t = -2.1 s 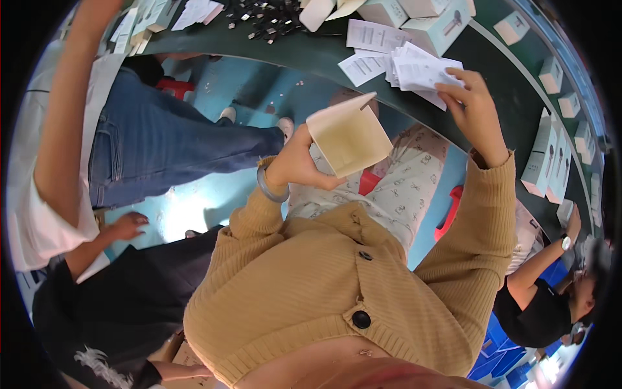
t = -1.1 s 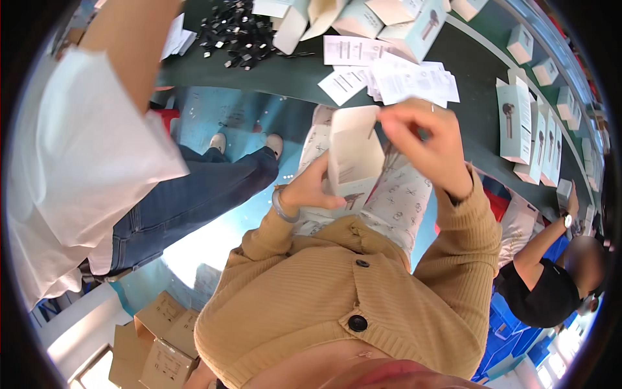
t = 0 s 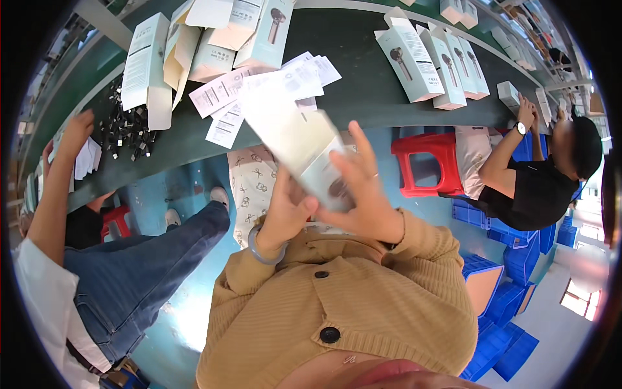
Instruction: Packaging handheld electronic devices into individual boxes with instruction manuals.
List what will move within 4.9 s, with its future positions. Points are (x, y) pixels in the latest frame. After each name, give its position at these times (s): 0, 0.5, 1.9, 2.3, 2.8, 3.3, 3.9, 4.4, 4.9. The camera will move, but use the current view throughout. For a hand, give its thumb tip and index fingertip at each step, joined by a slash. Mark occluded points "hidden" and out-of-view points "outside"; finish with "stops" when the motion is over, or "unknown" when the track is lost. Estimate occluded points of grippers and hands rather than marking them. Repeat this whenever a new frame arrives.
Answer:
pale blue product box: (313, 160) (414, 64) (426, 69) stops
pale blue product box: (146, 63) (146, 63) (248, 240) (256, 207) (274, 181) (216, 197) (240, 182) (375, 114) (419, 91)
white instruction leaflet: hidden (288, 90) (280, 73) (385, 61) (286, 162) hidden hidden hidden hidden
left hand: (316, 205)/(299, 144) (150, 146)/(135, 137) (207, 249)/(239, 210) (266, 252)/(247, 189) (289, 234)/(248, 176) (245, 223)/(199, 201) (260, 214)/(212, 185) (313, 193)/(263, 133) (246, 171)/(216, 142)
right hand: (320, 205)/(320, 153) (411, 58)/(409, 31) (306, 77)/(307, 73) (384, 70)/(386, 56) (289, 174)/(273, 150) (160, 131)/(167, 121) (239, 190)/(207, 179) (374, 103)/(396, 62) (417, 73)/(433, 62)

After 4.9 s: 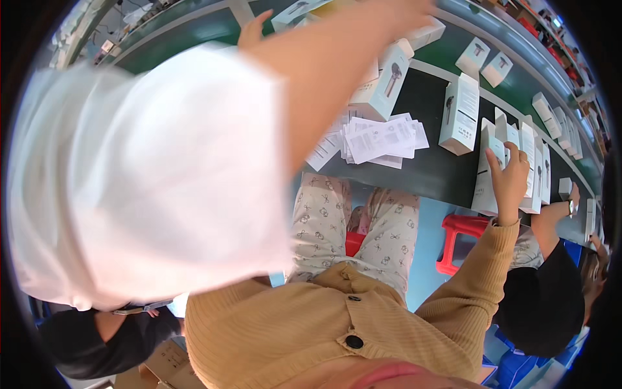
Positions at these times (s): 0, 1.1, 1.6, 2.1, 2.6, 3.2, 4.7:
pale blue product box: hidden (325, 196) (236, 229) (241, 222) (247, 217) (267, 213) (360, 215)
white instruction leaflet: hidden hidden (365, 144) (365, 144) (365, 144) (365, 144) (351, 212)
black USB cable: hidden hidden hidden hidden (233, 129) (385, 162) (414, 192)
left hand: (315, 193)/(297, 158) (271, 186)/(247, 160) (265, 242)/(234, 206) (270, 234)/(233, 211) (276, 228)/(252, 205) (284, 229)/(272, 196) (361, 261)/(356, 192)
right hand: (491, 151)/(508, 144) (305, 178)/(413, 164) (258, 178)/(251, 157) (241, 131)/(241, 125) (231, 127)/(240, 121) (389, 121)/(390, 141) (383, 195)/(392, 164)

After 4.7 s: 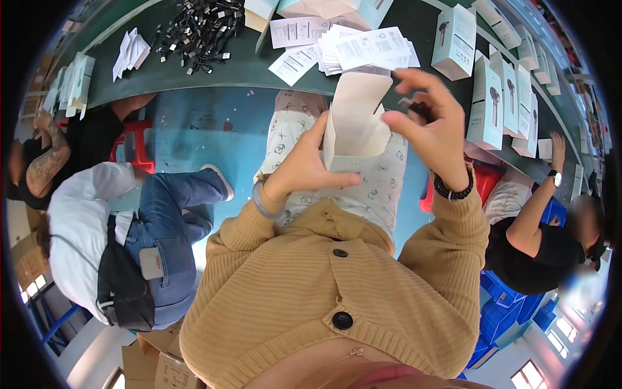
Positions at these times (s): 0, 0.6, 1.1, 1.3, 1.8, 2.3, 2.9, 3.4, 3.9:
pale blue product box: (356, 134) (362, 144) (421, 66) (438, 30) (459, 58) (483, 83) (484, 77) stops
pale blue product box: (454, 42) (454, 42) (454, 42) (454, 42) (487, 60) (507, 73) (508, 83) stops
pale blue product box: outside outside outside outside outside outside outside outside (327, 144)
white instruction leaflet: hidden hidden hidden hidden hidden (371, 52) (372, 48) (376, 52) (364, 176)
black USB cable: (418, 109) (348, 144) hidden hidden hidden hidden hidden hidden hidden
left hand: (358, 183)/(349, 113) (365, 184)/(353, 109) (333, 133)/(333, 61) (354, 124)/(334, 65) (327, 114)/(314, 76) (217, 61)/(197, 47) outside (231, 16)/outside (311, 152)/(318, 113)
right hand: (386, 110)/(395, 80) (391, 187)/(406, 177) (415, 109)/(454, 66) (430, 24)/(452, 14) (446, 50)/(467, 46) (483, 67)/(502, 62) (365, 68)/(361, 56) (383, 62)/(381, 54) (369, 153)/(353, 158)

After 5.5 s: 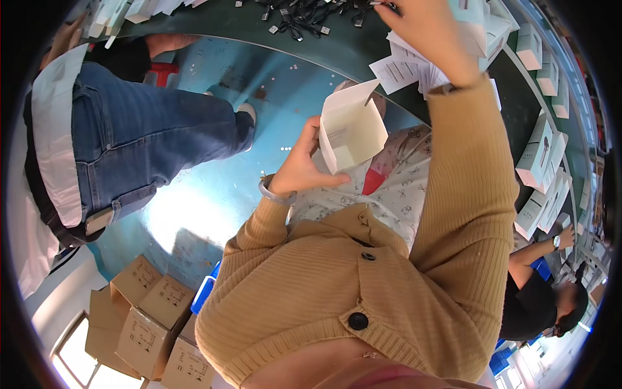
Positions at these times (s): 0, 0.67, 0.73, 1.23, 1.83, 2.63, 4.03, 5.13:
pale blue product box: (351, 133) (430, 163) (438, 155) (524, 158) (532, 153) (532, 153) hidden hidden
pale blue product box: (484, 28) (484, 28) (484, 28) (484, 28) (491, 22) (325, 154) (374, 156) (389, 216)
pale blue product box: hidden hidden hidden hidden hidden hidden (551, 164) (520, 156)
white instruction leaflet: hidden (483, 101) (483, 101) (483, 101) (483, 101) (483, 101) (416, 176) hidden
black USB cable: (383, 5) (418, 170) (421, 165) hidden hidden hidden hidden hidden
left hand: (349, 180)/(336, 117) (401, 198)/(404, 134) (409, 199)/(408, 131) (383, 54)/(362, 13) (485, 30)/outside (331, 172)/(317, 122) (364, 202)/(372, 141) (385, 236)/(389, 159)
right hand: (383, 17)/(387, 14) (441, 202)/(457, 172) (442, 205)/(472, 162) (514, 169)/(536, 153) (512, 121)/(532, 112) (363, 180)/(367, 126) (444, 178)/(443, 167) (494, 168)/(502, 166)

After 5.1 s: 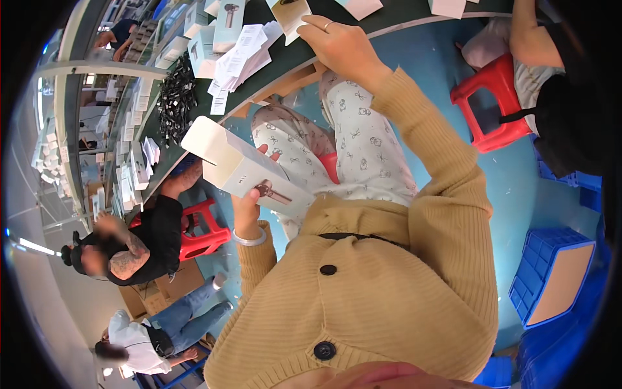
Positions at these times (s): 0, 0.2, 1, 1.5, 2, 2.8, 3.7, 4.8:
pale blue product box: (255, 175) (253, 176) (245, 170) (250, 164) (230, 165) (234, 156) outside hidden
pale blue product box: (229, 23) (229, 23) (229, 23) (229, 23) (229, 23) (229, 23) (229, 23) (183, 10)
pale blue product box: (292, 12) (285, 7) (272, 2) (272, 2) (272, 2) (272, 2) hidden hidden
left hand: (255, 190)/(244, 144) (252, 188)/(246, 145) (248, 182)/(238, 156) (257, 189)/(232, 153) (240, 184)/(223, 162) (247, 177)/(221, 145) (349, 170)/(342, 151) (303, 187)/(308, 161)
right hand: (317, 41)/(307, 33) (306, 32)/(301, 26) (281, 56)/(269, 39) (256, 68)/(245, 55) (198, 106)/(199, 97) (189, 159)/(165, 160) (290, 9)/outside (203, 39)/outside

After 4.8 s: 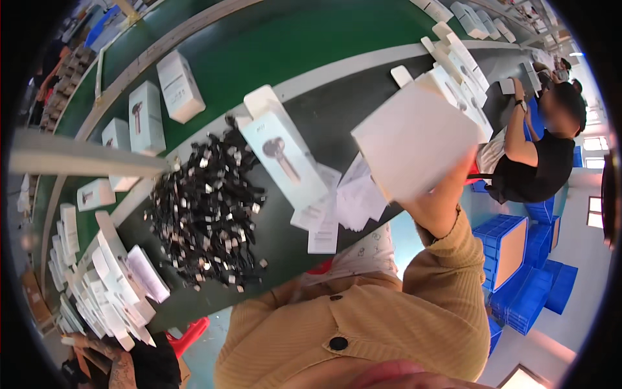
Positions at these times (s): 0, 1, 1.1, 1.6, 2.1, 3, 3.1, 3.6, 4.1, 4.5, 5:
pale blue product box: (416, 141) (296, 296) (302, 294) (340, 299) (302, 302) (298, 292) (308, 294) (295, 312) (409, 139) (421, 131) (448, 175)
pale blue product box: (283, 158) (283, 158) (283, 158) (283, 158) (283, 158) (283, 158) (283, 158) (283, 158) (283, 158) (283, 158) (260, 219)
white instruction leaflet: (324, 231) (326, 236) (327, 238) (372, 310) (297, 298) hidden hidden hidden hidden hidden hidden
black USB cable: hidden hidden hidden hidden hidden (323, 316) (311, 301) hidden hidden hidden hidden
left hand: (329, 267)/(324, 242) (304, 305)/(279, 276) (314, 303)/(284, 272) (354, 312)/(319, 276) (323, 310)/(279, 280) (327, 302)/(275, 268) (336, 301)/(281, 268) (335, 312)/(275, 267) (212, 299)/(178, 293) (180, 278)/(150, 278) (242, 256)/(239, 212)
right hand: (381, 176)/(460, 118) (341, 250)/(330, 241) (350, 247)/(338, 242) (394, 297)/(379, 308) (261, 238)/(270, 221) (347, 312)/(336, 315) (338, 300)/(326, 302) (353, 311)/(340, 279) (417, 145)/(422, 112) (402, 130)/(421, 100) (317, 255)/(293, 227)

